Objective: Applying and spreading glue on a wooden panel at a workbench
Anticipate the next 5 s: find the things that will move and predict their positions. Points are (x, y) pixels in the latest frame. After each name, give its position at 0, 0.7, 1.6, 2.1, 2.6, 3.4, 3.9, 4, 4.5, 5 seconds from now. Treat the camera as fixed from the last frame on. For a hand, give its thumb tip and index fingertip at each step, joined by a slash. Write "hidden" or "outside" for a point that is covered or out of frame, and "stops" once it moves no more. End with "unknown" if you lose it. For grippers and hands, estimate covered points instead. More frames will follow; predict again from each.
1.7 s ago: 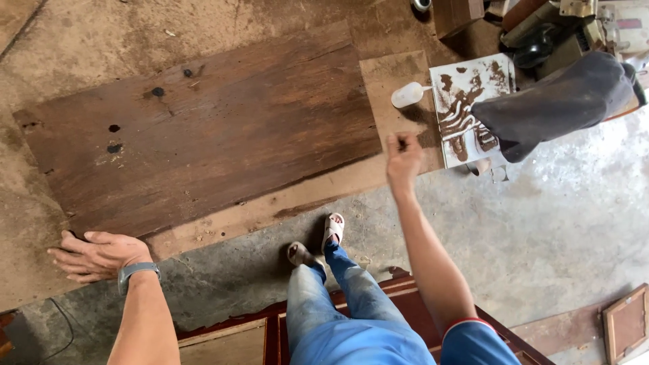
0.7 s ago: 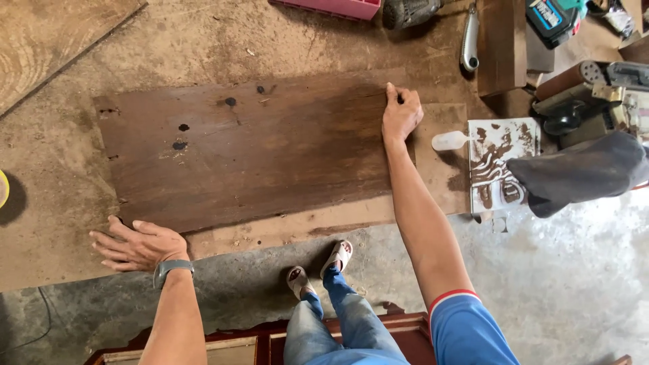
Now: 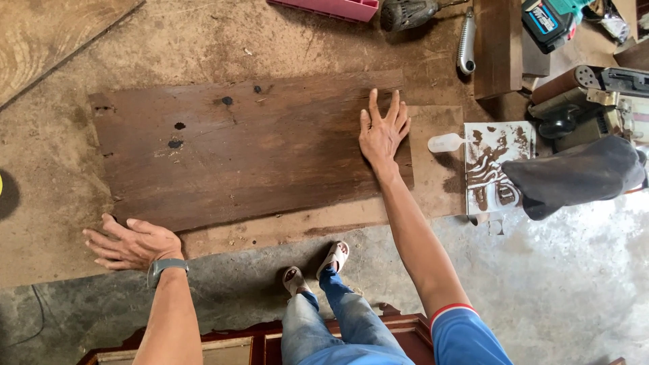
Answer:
right hand: (366, 111)/(375, 90) (361, 115)/(375, 89) (411, 172)/(417, 158) (490, 170)/(500, 163) (475, 171)/(474, 179) (403, 91)/(403, 90) (384, 103)/(394, 80) (383, 101)/(393, 77) (376, 101)/(394, 77) (371, 104)/(392, 80)

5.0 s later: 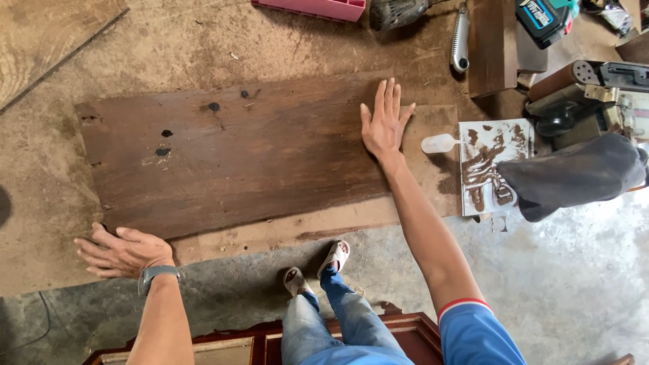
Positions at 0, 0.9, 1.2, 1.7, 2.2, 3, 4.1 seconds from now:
small white plastic glue bottle: (438, 144) (438, 144) (438, 144) (438, 144) (438, 144) (410, 128) (405, 121)
right hand: (358, 107)/(379, 82) (338, 103)/(358, 75) (319, 149)/(329, 114) (305, 114)/(322, 79) (416, 168)/(449, 160) (413, 130)/(414, 135) (411, 118)/(411, 132)

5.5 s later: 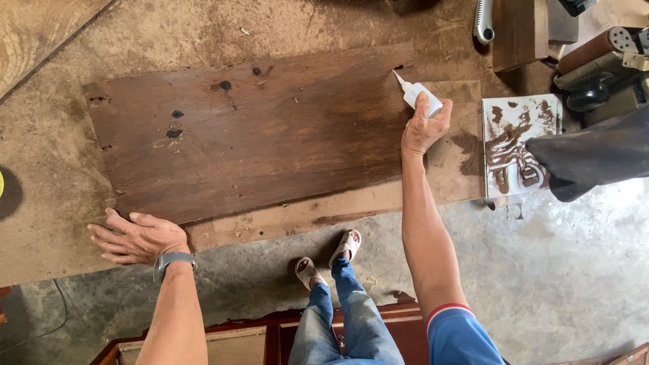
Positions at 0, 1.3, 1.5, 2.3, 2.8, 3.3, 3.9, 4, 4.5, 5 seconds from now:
small white plastic glue bottle: (421, 98) (404, 100) (402, 100) (387, 105) (387, 105) (409, 96) (494, 132) (487, 130) (477, 131) (477, 131)
left hand: (125, 216)/(110, 209) (128, 214)/(109, 208) (129, 215)/(110, 208) (130, 215)/(112, 209) (133, 214)/(110, 209) (128, 215)/(108, 209) (125, 222)/(107, 215) (129, 221)/(110, 214) (200, 215)/(174, 199) (258, 210)/(213, 206)
right hand: (427, 95)/(429, 107) (408, 97)/(416, 108) (405, 98)/(413, 106) (386, 105)/(397, 104) (381, 107)/(395, 103) (411, 95)/(418, 100) (474, 130)/(504, 125) (470, 127)/(503, 125) (486, 158)/(499, 135) (507, 138)/(521, 137)

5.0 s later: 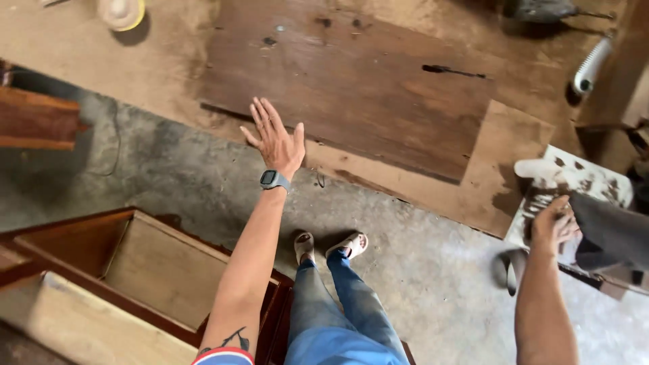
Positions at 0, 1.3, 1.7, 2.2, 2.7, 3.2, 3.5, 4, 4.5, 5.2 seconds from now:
left hand: (306, 126)/(275, 99) (241, 91)/(207, 83) (242, 91)/(206, 82) (241, 91)/(205, 82) (302, 122)/(293, 97) (319, 128)/(303, 104) (316, 127)/(300, 105) (316, 127)/(295, 104) (318, 129)/(290, 101) (323, 118)/(301, 92)
right hand: (565, 196)/(581, 204) (459, 188)/(457, 180) (294, 102)/(298, 105) (340, 112)/(343, 101) (426, 118)/(453, 104) stops

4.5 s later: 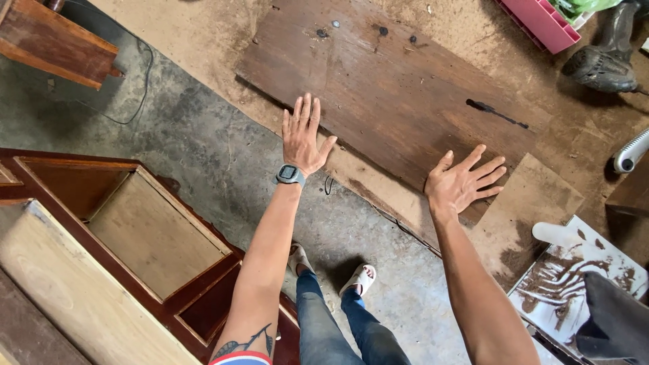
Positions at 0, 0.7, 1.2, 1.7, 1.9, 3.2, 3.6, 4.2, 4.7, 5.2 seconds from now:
small white plastic glue bottle: (550, 233) (550, 233) (550, 233) (550, 233) (550, 233) (550, 233) (550, 233) (550, 233) (452, 177) (363, 118)
left hand: (337, 136)/(317, 100) (345, 126)/(330, 94) (361, 147)/(356, 137) (339, 136)/(340, 110) (332, 131)/(331, 103) (338, 130)/(312, 105) (296, 105)/(268, 95) (286, 107)/(265, 95) stops
right hand: (450, 155)/(483, 149) (449, 156)/(483, 150) (449, 158)/(483, 151) (449, 157)/(483, 150) (449, 156)/(483, 150) (450, 156)/(485, 150) (449, 160)/(484, 151) (525, 236)/(571, 254) (431, 183)/(462, 174) (364, 115)/(368, 112)

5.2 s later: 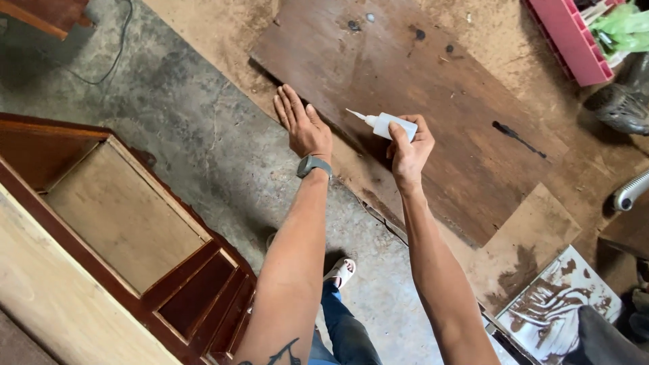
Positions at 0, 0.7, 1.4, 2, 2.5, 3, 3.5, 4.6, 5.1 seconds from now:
small white plastic glue bottle: (391, 127) (389, 127) (388, 125) (388, 125) (387, 126) (388, 125) (423, 143) (534, 235) (534, 235)
right hand: (392, 123)/(395, 120) (388, 120)/(391, 122) (388, 119)/(392, 122) (386, 119)/(390, 122) (387, 119)/(390, 121) (388, 118)/(391, 121) (427, 153)/(437, 144) (537, 287)/(574, 290) (531, 302)/(534, 290)

